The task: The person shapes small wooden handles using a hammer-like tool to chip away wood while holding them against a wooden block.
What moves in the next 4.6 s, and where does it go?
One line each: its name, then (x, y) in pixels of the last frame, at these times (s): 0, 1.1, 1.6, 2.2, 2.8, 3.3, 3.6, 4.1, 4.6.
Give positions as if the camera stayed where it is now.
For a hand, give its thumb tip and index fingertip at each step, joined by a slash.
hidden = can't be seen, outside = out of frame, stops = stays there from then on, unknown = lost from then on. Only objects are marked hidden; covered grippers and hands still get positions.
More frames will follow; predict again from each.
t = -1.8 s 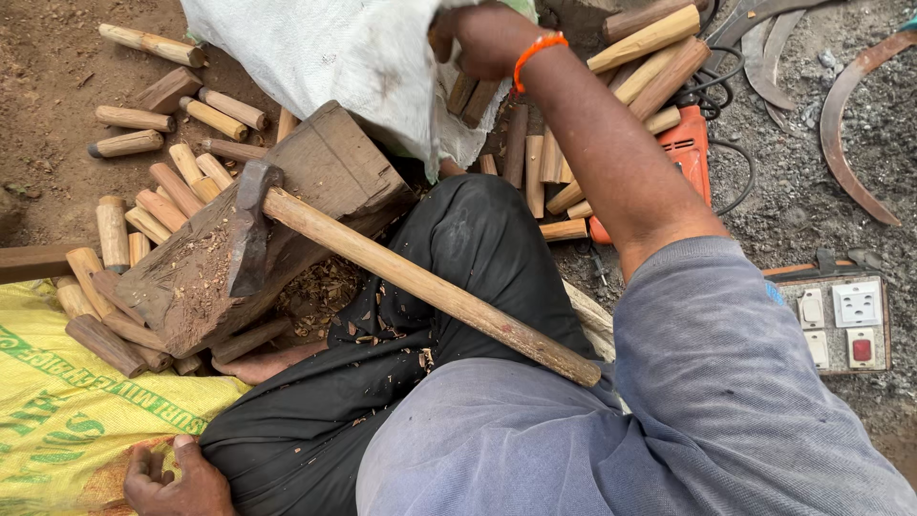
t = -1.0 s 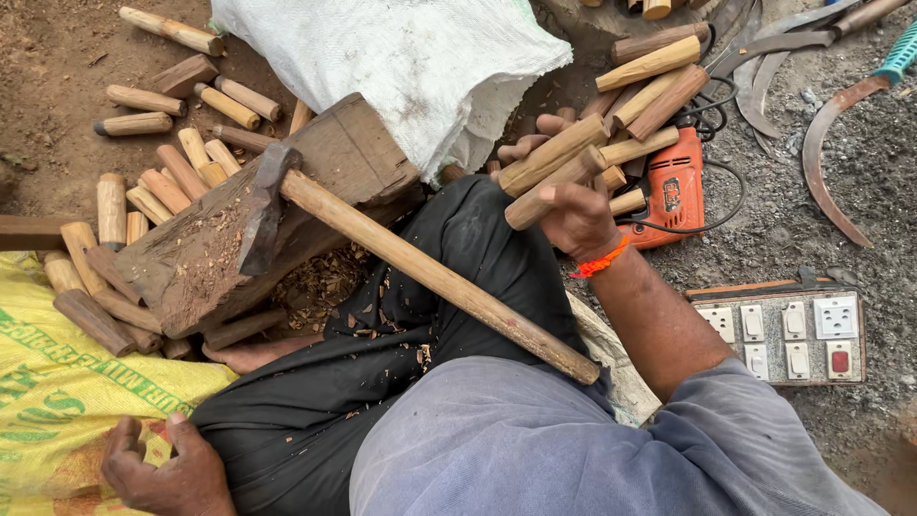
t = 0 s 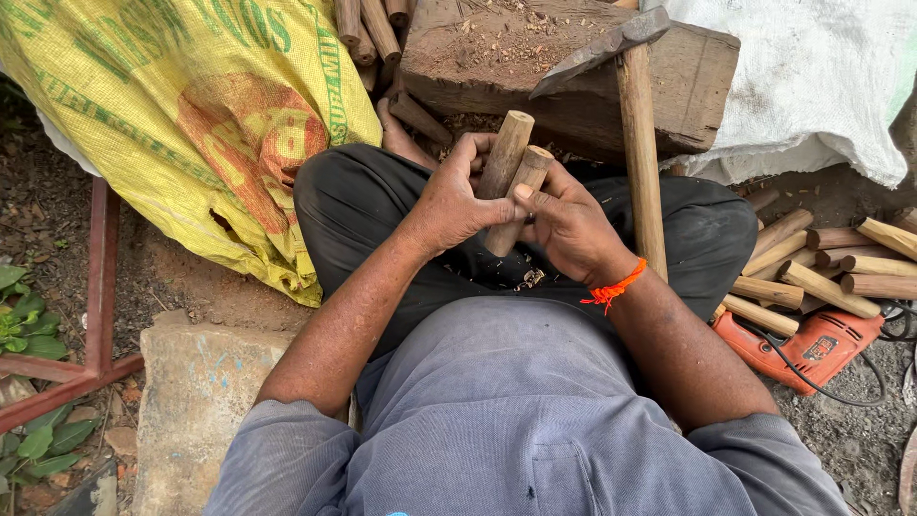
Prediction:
long-handled adze hammer: (640, 143) (652, 75) (602, 74) (608, 72) (615, 78) (607, 36) outside outside (654, 21)
brown faceted wooden handle: (504, 155) outside outside outside outside outside outside outside outside
light brown wooden handle: (517, 201) (535, 226) stops
left hand: (525, 207)/(502, 142) outside outside outside outside outside outside outside (557, 17)/outside
right hand: (524, 187)/(510, 157) (635, 160)/(674, 57) (588, 142)/(613, 38) (590, 129)/(624, 13) (591, 130)/(624, 15) (600, 107)/outside (611, 80)/outside (584, 63)/outside (617, 105)/outside

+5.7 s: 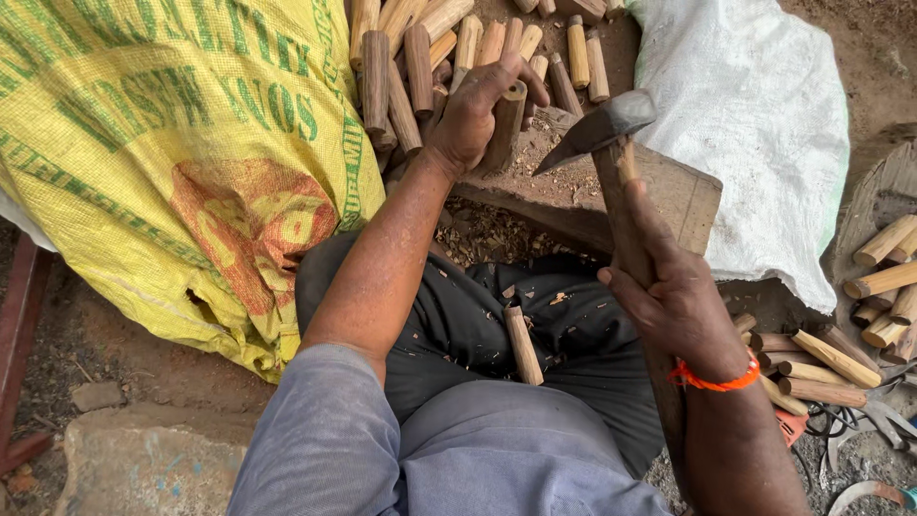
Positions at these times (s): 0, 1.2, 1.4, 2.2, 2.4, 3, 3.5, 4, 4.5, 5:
long-handled adze hammer: (628, 232) (714, 179) (583, 223) (746, 179) (582, 214) (643, 183) (685, 167) (666, 167) (659, 182) (635, 188)
left hand: (511, 62)/(540, 100) (510, 76)/(512, 89) (501, 62)/(506, 78) (514, 78)/(520, 92) (526, 78)/(527, 93) (513, 69)/(520, 81) (517, 75)/(522, 90) (507, 67)/(514, 79) (514, 74)/(516, 89) (514, 71)/(522, 86)
right hand: (610, 271)/(638, 180) (638, 243)/(743, 138) (567, 258)/(576, 162) (642, 250)/(746, 137) (567, 243)/(578, 151) (608, 244)/(650, 138) (632, 233)/(716, 112) (622, 234)/(685, 126) (624, 239)/(679, 142) (605, 238)/(651, 146)

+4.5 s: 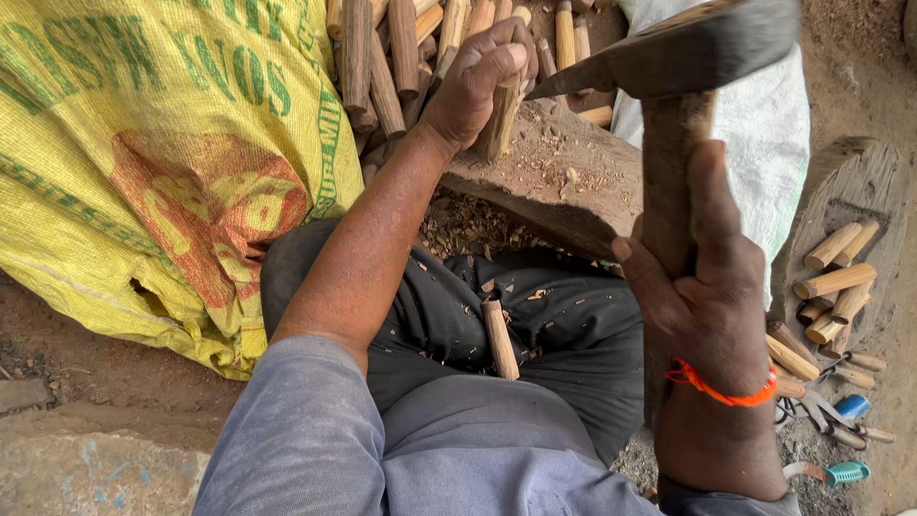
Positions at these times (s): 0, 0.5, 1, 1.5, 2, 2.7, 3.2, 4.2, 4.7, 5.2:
long-handled adze hammer: (669, 198) (643, 200) (698, 196) (641, 211) (634, 218) (582, 238) (600, 241) (606, 297) (606, 297) (637, 205)
brown faceted wooden handle: (500, 115) (499, 117) (502, 115) (501, 119) (501, 124) (522, 104) (514, 93) (497, 123) (502, 102) (499, 108)
left hand: (520, 60)/(517, 76) (519, 57)/(524, 74) (527, 69)/(523, 81) (527, 63)/(519, 72) (536, 70)/(525, 84) (544, 62)/(537, 77) (512, 25)/(517, 63) (501, 62)/(497, 78) (497, 32)/(502, 57) (515, 58)/(515, 77)
right hand: (629, 253)/(711, 165) (610, 251)/(676, 164) (643, 245)/(747, 147) (609, 252)/(676, 165) (605, 257)/(667, 176) (566, 272)/(575, 187) (561, 258)/(593, 176) unknown

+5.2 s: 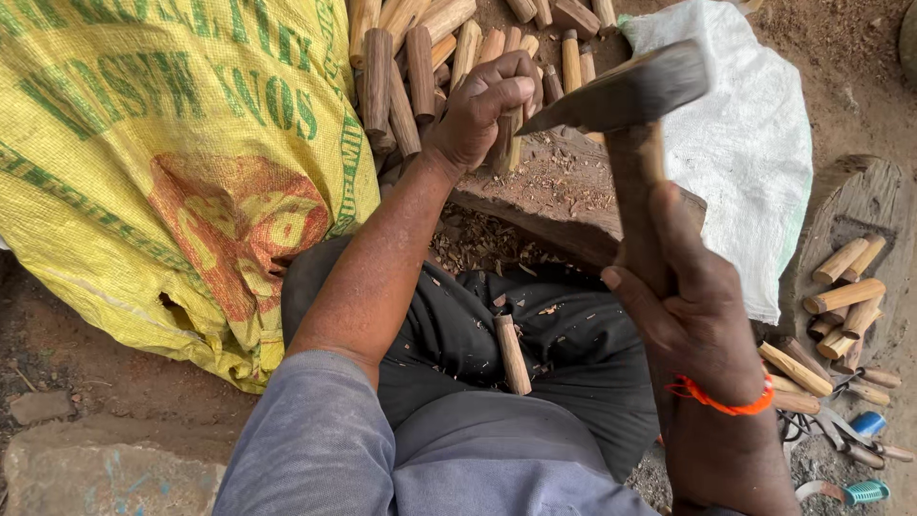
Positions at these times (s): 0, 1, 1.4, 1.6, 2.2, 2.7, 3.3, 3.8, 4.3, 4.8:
long-handled adze hammer: (640, 222) (659, 215) (651, 205) (631, 213) (686, 215) (614, 228) (706, 208) (685, 215) (639, 231) (598, 235)
left hand: (521, 90)/(521, 106) (514, 79)/(510, 96) (522, 80)/(525, 98) (531, 84)/(527, 98) (506, 50)/(519, 101) (526, 79)/(511, 111) (517, 67)/(518, 100) (512, 60)/(515, 92) (501, 44)/(507, 84) (503, 52)/(516, 81)
right hand: (611, 278)/(661, 192) (602, 271)/(652, 184) (618, 259)/(674, 171) (620, 260)/(681, 168) (639, 277)/(737, 180) (586, 288)/(622, 201) (639, 277)/(737, 188) (624, 282)/(698, 197) (599, 275)/(657, 190) (576, 281)/(611, 194)

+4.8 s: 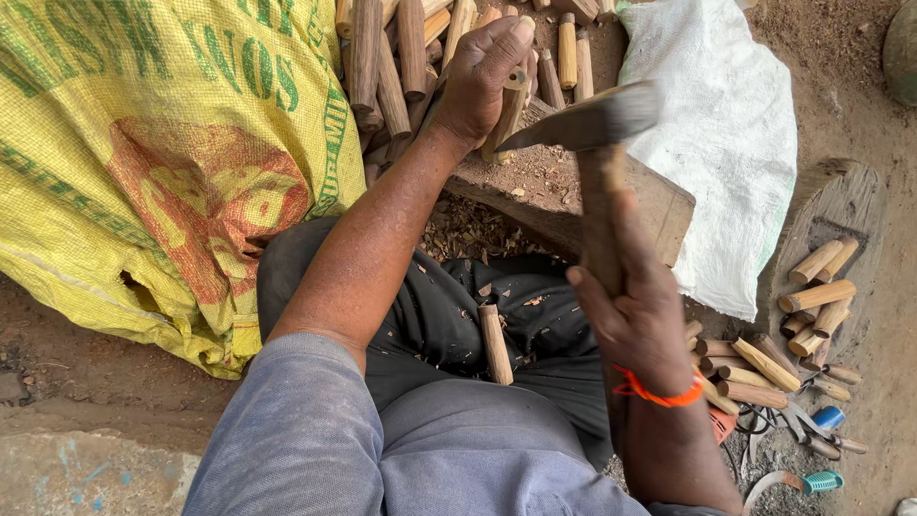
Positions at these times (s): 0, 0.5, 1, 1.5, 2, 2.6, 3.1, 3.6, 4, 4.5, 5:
long-handled adze hammer: (603, 232) (581, 230) (683, 227) (674, 208) (671, 221) (605, 227) (596, 227) (586, 226) (605, 232) (602, 231) (603, 225)
left hand: (525, 31)/(533, 64) (522, 21)/(527, 68) (528, 45)/(525, 101) (525, 27)/(520, 85) (526, 19)/(523, 77) (532, 28)/(522, 75) (525, 16)/(518, 65) (516, 7)/(527, 60) (527, 29)/(527, 79) (530, 34)/(538, 63) (526, 27)/(524, 74)
right hand: (577, 278)/(625, 192) (562, 264)/(593, 185) (628, 284)/(716, 189) (616, 279)/(680, 196) (605, 268)/(670, 186) (596, 264)/(653, 182) (584, 261)/(619, 182) (568, 260)/(592, 178) (585, 261)/(624, 171) (576, 262)/(617, 171) (577, 269)/(620, 183)

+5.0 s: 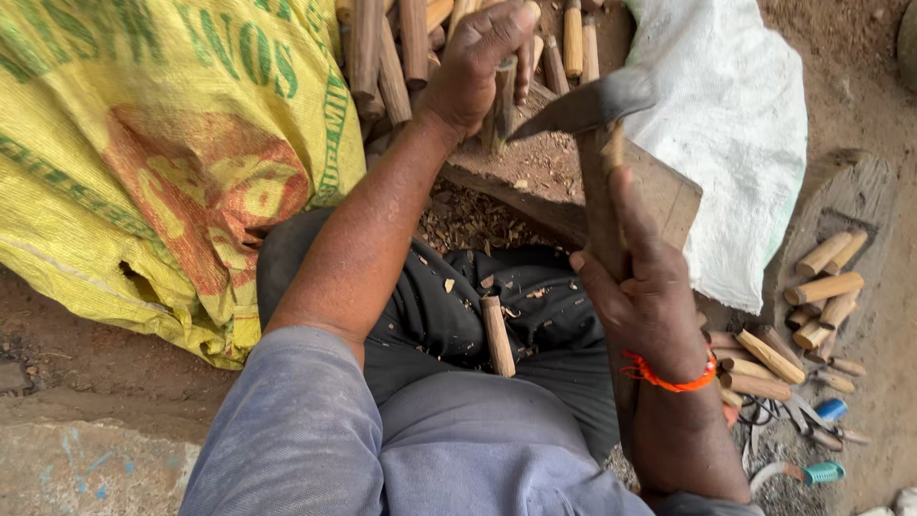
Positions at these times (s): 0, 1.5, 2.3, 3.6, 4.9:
long-handled adze hammer: (606, 222) (656, 226) (613, 242) (597, 216) (642, 205)
brown faceted wooden handle: (499, 106) (499, 122) (533, 25) (510, 110) (510, 130)
left hand: (526, 26)/(526, 72) (524, 32)/(525, 82) (539, 69)/outside (530, 56)/(540, 82) (540, 70)/(545, 83)
right hand: (581, 266)/(623, 179) (612, 264)/(680, 176) (589, 268)/(629, 195) (580, 245)/(628, 144) (608, 244)/(663, 143)

